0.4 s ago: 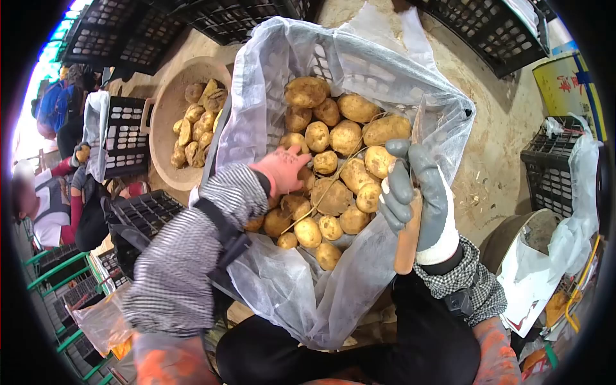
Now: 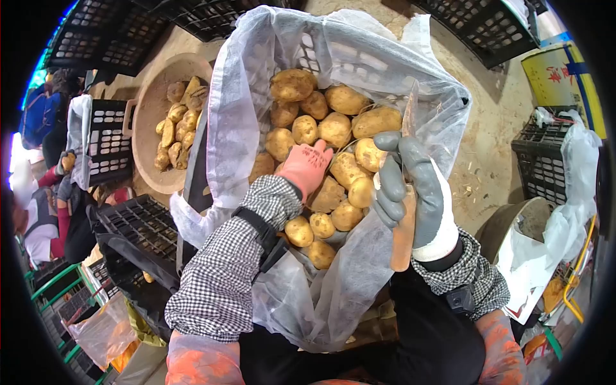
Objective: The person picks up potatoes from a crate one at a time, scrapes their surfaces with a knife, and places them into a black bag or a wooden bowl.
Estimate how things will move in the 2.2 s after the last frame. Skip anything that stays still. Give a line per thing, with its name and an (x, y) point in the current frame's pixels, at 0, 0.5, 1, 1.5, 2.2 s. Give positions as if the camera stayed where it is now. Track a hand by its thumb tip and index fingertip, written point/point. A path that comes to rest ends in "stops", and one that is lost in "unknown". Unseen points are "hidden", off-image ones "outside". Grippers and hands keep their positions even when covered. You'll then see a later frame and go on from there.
knife with wooden handle: (407, 183) (402, 196) (393, 211) (390, 152) (366, 199)
round yellow potato with dark spots: (318, 167) (324, 184) (205, 359) hidden hidden
small round yellow potato: (293, 187) (294, 204) (223, 370) outside hidden
left hand: (316, 175)/(325, 157) (316, 194)/(333, 164) (197, 365)/(197, 332) unknown
right hand: (416, 145)/(377, 144) (408, 179)/(373, 162) (392, 164)/(382, 157) (385, 116)/(383, 121) (347, 203)/(341, 170)

